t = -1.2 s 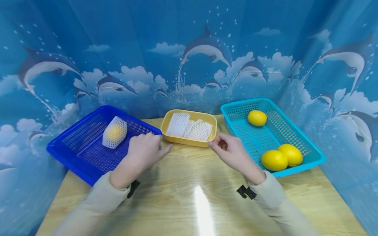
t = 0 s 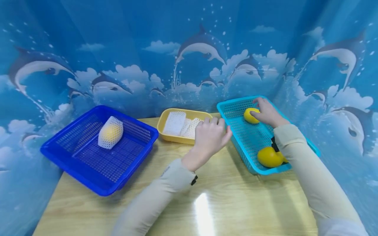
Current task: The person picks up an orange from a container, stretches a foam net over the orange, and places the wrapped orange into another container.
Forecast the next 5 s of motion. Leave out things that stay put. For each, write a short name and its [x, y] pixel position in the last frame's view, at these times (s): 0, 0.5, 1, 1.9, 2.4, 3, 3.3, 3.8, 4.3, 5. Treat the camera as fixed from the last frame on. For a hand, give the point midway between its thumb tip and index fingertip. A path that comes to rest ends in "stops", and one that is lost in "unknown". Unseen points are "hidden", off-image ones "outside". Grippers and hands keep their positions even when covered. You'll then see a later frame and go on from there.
yellow orange: [252, 116] [252, 115] [253, 116] [242, 123] [243, 122] [246, 115] [245, 112] [239, 113] [223, 136] [198, 162]
left hand: [224, 128] [239, 141] [239, 146] [239, 146] [239, 147] [242, 144] [244, 146] [237, 159] [219, 176] [199, 178]
right hand: [252, 107] [253, 112] [254, 113] [237, 121] [237, 120] [239, 113] [239, 109] [235, 113] [218, 133] [194, 163]

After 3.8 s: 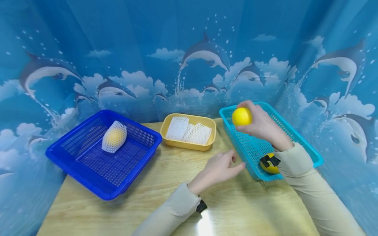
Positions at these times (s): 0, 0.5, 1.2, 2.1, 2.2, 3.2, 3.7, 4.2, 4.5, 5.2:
yellow orange: [242, 118] [227, 140] [202, 166] [194, 184] [194, 184] stops
left hand: [240, 164] [222, 181] [202, 183] [197, 184] [197, 183] [199, 185] stops
right hand: [238, 118] [221, 138] [197, 167] [192, 185] [192, 185] [198, 175] [197, 163] [192, 137] [186, 128] [181, 131]

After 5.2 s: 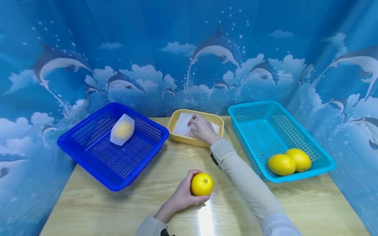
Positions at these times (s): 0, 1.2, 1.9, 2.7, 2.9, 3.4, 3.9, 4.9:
white foam net: [184, 124] [195, 111] [201, 129] [201, 161] [199, 169] [199, 178] [199, 190] [208, 187]
left hand: [205, 184] [206, 184] [192, 164] [191, 159] [191, 160] [186, 171] [194, 171] [197, 169]
right hand: [188, 128] [203, 110] [210, 129] [212, 161] [210, 169] [206, 182] [211, 165] [210, 167]

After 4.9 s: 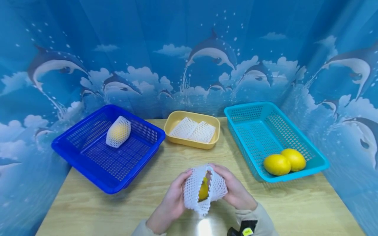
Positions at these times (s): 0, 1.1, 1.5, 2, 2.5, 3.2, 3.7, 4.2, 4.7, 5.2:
yellow orange: [201, 188] [201, 188] [202, 184] [200, 184] [202, 183] [199, 182] [197, 181] stops
white foam net: [204, 188] [200, 184] [199, 183] [201, 183] [202, 183] [198, 182] stops
left hand: [194, 170] [183, 170] [184, 173] [182, 170] [203, 183] [202, 183] [200, 181] stops
right hand: [207, 167] [205, 171] [205, 174] [206, 174] [206, 174] [204, 172] [199, 173] stops

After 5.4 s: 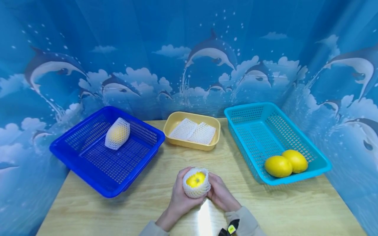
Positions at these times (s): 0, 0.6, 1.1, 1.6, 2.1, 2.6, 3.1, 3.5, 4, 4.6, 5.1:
yellow orange: [196, 182] [193, 182] [193, 182] [193, 183] [194, 183] [195, 183] [196, 181] [195, 177] [195, 177] [192, 182] [186, 186]
white foam net: [196, 184] [194, 183] [194, 182] [194, 183] [195, 183] [196, 185] [198, 183] [195, 179] [195, 180] [193, 183] [187, 189]
left hand: [198, 183] [195, 182] [195, 183] [195, 182] [196, 182] [197, 182] [196, 180] [191, 175] [189, 174] [195, 177] [190, 182]

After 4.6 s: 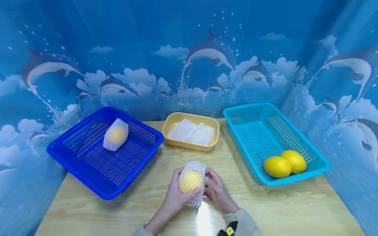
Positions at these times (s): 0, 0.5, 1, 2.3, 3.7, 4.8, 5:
yellow orange: [191, 183] [184, 187] [167, 184] [118, 146] [122, 126] [134, 136] [134, 141]
white foam net: [192, 184] [186, 190] [169, 187] [121, 148] [124, 126] [136, 137] [135, 142]
left hand: [193, 178] [188, 183] [171, 180] [122, 140] [123, 125] [134, 134] [135, 137]
right hand: [202, 176] [196, 171] [174, 157] [152, 148] stops

